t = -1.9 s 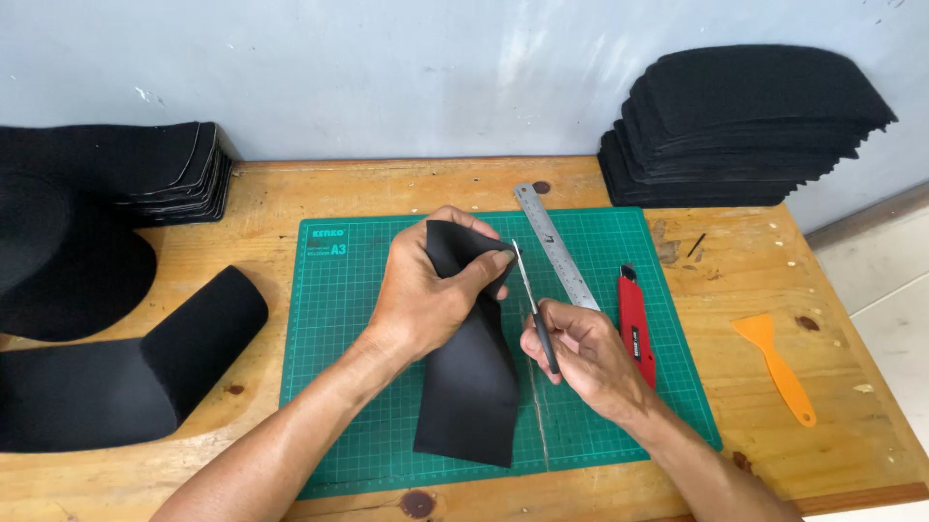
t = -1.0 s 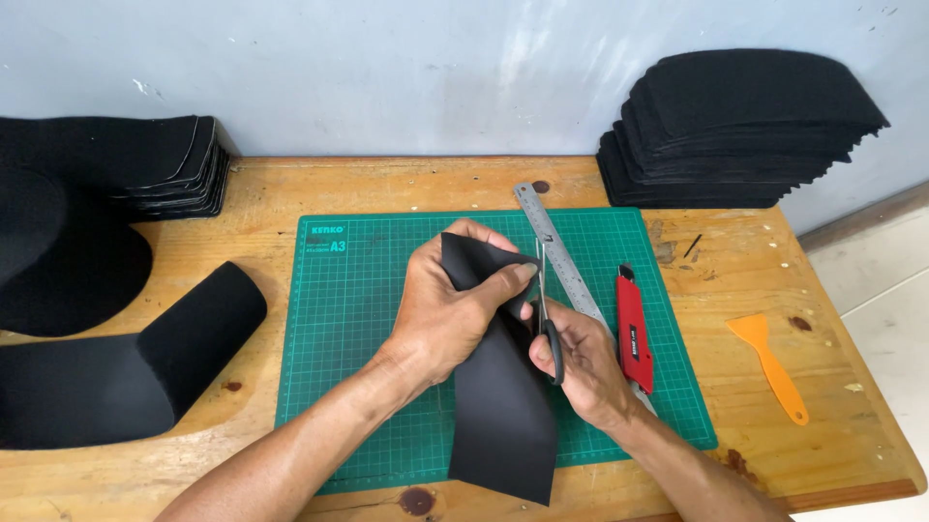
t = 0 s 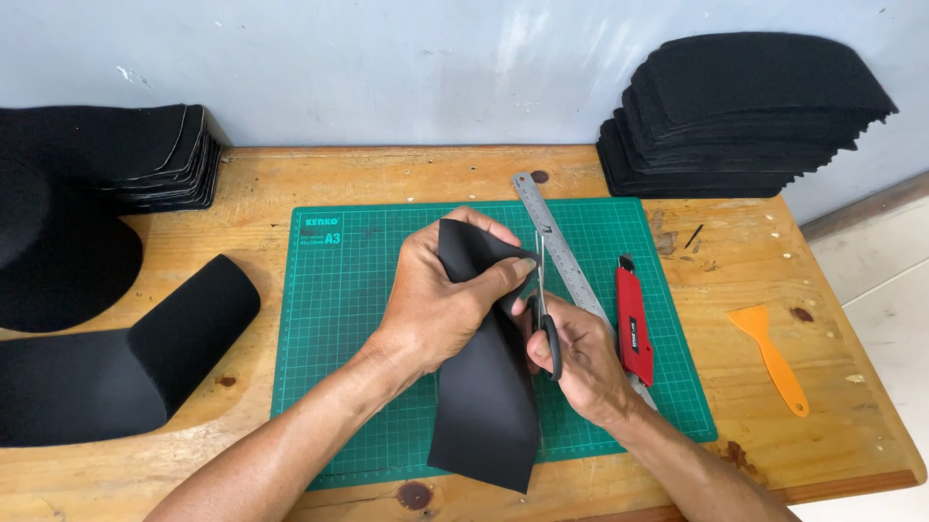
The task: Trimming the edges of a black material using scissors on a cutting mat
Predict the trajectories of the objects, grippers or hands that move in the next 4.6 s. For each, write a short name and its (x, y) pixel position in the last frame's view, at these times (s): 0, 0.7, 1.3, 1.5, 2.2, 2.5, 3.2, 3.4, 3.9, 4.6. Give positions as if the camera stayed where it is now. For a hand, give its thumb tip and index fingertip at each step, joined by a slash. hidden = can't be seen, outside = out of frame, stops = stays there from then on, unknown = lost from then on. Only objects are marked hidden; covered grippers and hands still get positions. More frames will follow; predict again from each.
black fabric strip: (485, 355) (456, 349) (429, 343) (425, 344) (422, 347) (428, 349) (420, 347) (416, 348) (412, 346) (408, 342)
left hand: (529, 269)/(521, 249) (517, 269)/(518, 244) (508, 269)/(508, 238) (502, 272)/(502, 236) (501, 279)/(499, 243) (506, 277)/(503, 249) (502, 278)/(496, 248) (505, 283)/(499, 253) (498, 279)/(495, 250) (491, 272)/(486, 246)
right hand: (525, 339)/(518, 350) (524, 336)/(526, 360) (522, 345)/(528, 365) (521, 349)/(529, 367) (519, 343)/(526, 363) (520, 341)/(522, 360) (519, 345)/(527, 366) (519, 342)/(532, 367) (522, 342)/(529, 365) (513, 335)/(536, 360)

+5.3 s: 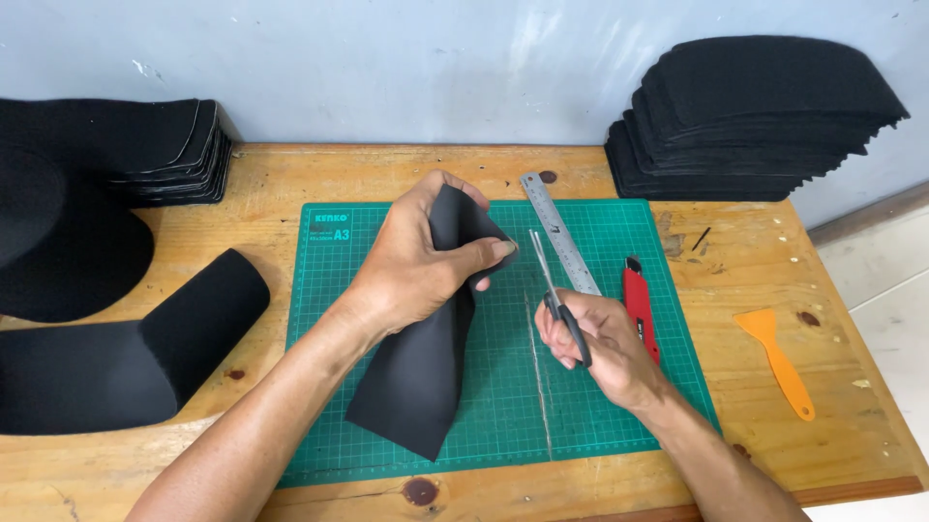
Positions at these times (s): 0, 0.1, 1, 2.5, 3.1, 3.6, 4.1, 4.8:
black-handled scissors: (555, 297) (547, 301) (536, 309) (600, 267) (614, 260) (585, 267) (549, 293) (540, 299)
black fabric strip: (431, 331) (431, 332) (423, 333) (463, 320) (477, 349) (490, 354) (512, 353) (510, 356)
left hand: (508, 252)/(497, 214) (509, 256)/(501, 215) (497, 257)/(487, 223) (506, 218)/(481, 192) (522, 252)/(504, 232) (536, 263)/(521, 233) (533, 240)/(503, 238) (521, 245)/(494, 243)
right hand: (551, 327)/(554, 347) (540, 332)/(547, 351) (522, 335)/(539, 361) (588, 287)/(578, 324) (585, 284)/(567, 276) (563, 289)/(563, 278) (531, 318)/(537, 341) (518, 323)/(534, 349)

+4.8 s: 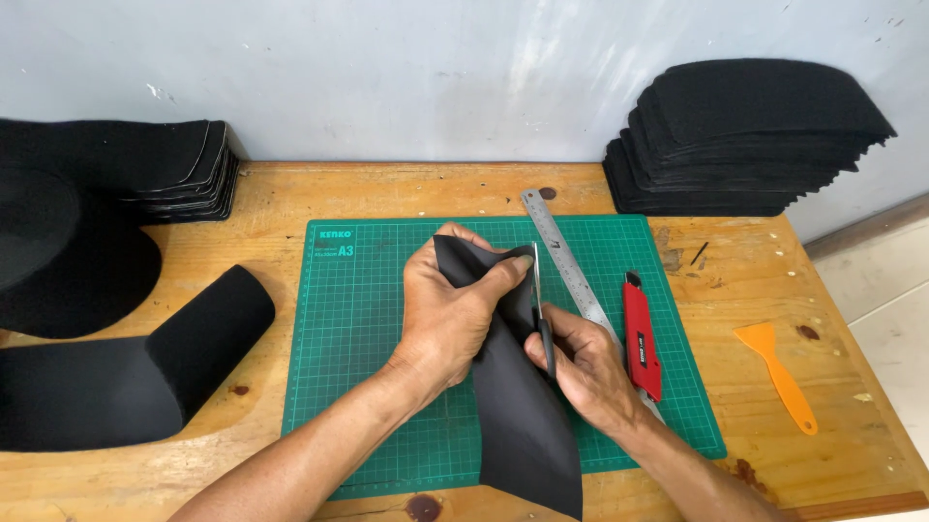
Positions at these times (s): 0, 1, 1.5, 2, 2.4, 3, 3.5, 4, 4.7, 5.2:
black fabric strip: (512, 370) (510, 370) (512, 371) (510, 370) (512, 369) (514, 371) (512, 370) (504, 366) (474, 355) (465, 359)
right hand: (520, 337)/(536, 363) (511, 332)/(522, 361) (507, 327)/(517, 360) (514, 332)/(528, 365) (529, 330)/(545, 363) (515, 330)/(522, 359) (517, 330)/(527, 361) (526, 329)/(542, 361) stops

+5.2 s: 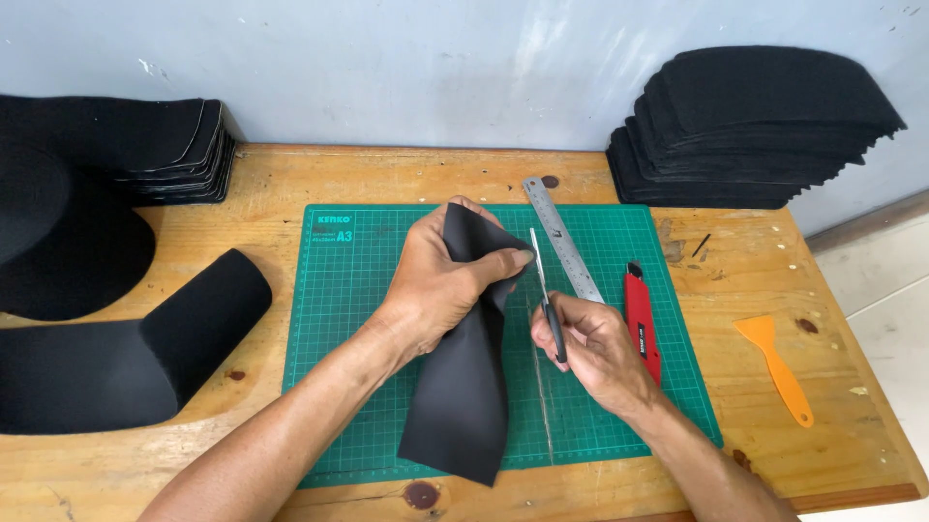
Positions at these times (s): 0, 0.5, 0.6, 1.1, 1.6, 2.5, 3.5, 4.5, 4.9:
black-handled scissors: (546, 297) (552, 283) (554, 284) (568, 278) (571, 283) (546, 301) stops
black fabric strip: (466, 348) (429, 381) (435, 371) (457, 342) (455, 329) (445, 329) (473, 349) stops
left hand: (522, 259)/(505, 242) (541, 349)/(521, 271) (529, 312)/(511, 278) (513, 268)/(508, 271) (525, 251)/(534, 247) (510, 248)/(527, 246) (526, 258)/(540, 258) stops
right hand: (527, 321)/(543, 352) (536, 324)/(553, 289) (531, 320)/(554, 286) (543, 306)/(570, 282) (555, 308)/(559, 296) (531, 326)/(547, 350) (537, 326)/(540, 354) stops

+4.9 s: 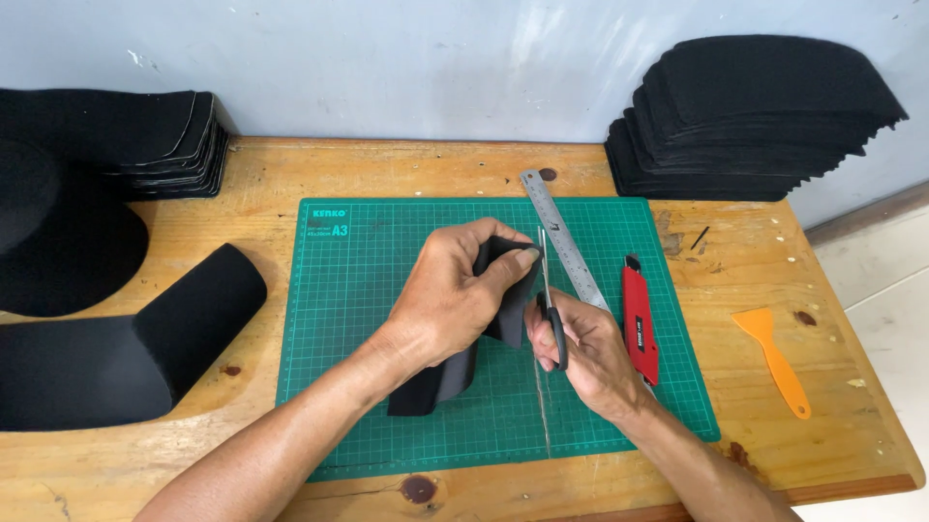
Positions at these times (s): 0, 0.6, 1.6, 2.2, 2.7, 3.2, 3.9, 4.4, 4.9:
black-handled scissors: (549, 297) (545, 301) (532, 309) (539, 308) (535, 309) (533, 311) (531, 312) (532, 314) (550, 296)
black fabric strip: (464, 342) (447, 331) (417, 318) (432, 332) (428, 327) (423, 326) (416, 325) (415, 326) (436, 322)
left hand: (522, 253)/(538, 253) (513, 259)/(533, 262) (495, 260)/(504, 271) (508, 265)/(518, 272) (501, 264)/(510, 274) (499, 268)/(506, 283) (492, 273)/(498, 286) (487, 275)/(493, 288) (505, 248)/(520, 249)
right hand: (529, 323)/(534, 355) (527, 331)/(533, 355) (520, 338)/(535, 362) (525, 333)/(530, 352) (524, 340)/(533, 360) (523, 345)/(535, 367) (525, 345)/(539, 364) (518, 349)/(546, 372) (538, 323)/(545, 354)

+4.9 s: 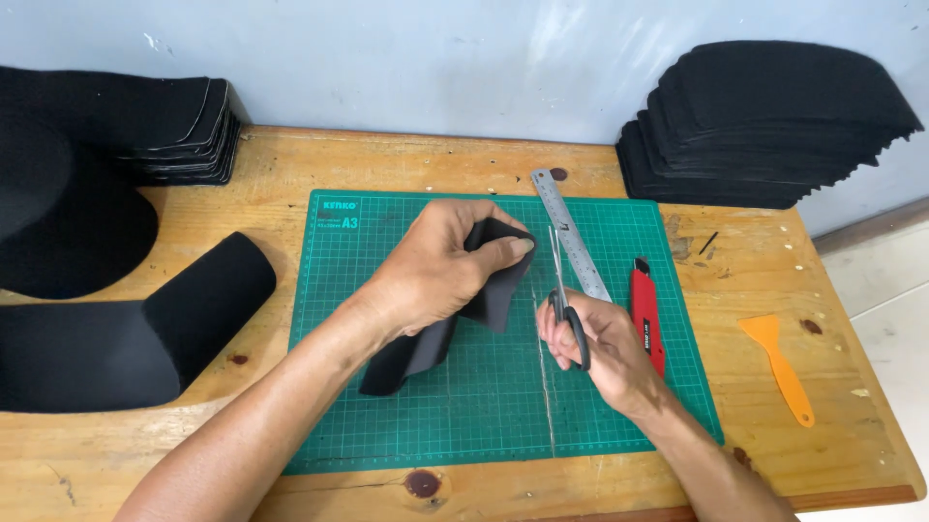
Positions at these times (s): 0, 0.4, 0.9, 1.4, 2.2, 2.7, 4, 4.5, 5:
black fabric strip: (447, 318) (470, 333) (475, 336) (474, 334) (472, 334) (464, 329) (456, 329) (450, 326) (448, 320)
left hand: (520, 246)/(534, 247) (535, 254)/(548, 252) (535, 256)/(549, 253) (536, 257)/(547, 255) (531, 254)/(543, 252) (527, 254)/(543, 253) (525, 256)/(540, 261) (521, 259)/(536, 264) (519, 248)/(538, 244)
right hand: (549, 322)/(554, 354) (544, 319)/(539, 345) (540, 321)/(538, 348) (542, 325)/(540, 348) (541, 330)/(545, 359) (541, 330)/(547, 357) (544, 330)/(549, 356) (539, 330)/(555, 363) (558, 316)/(562, 332)

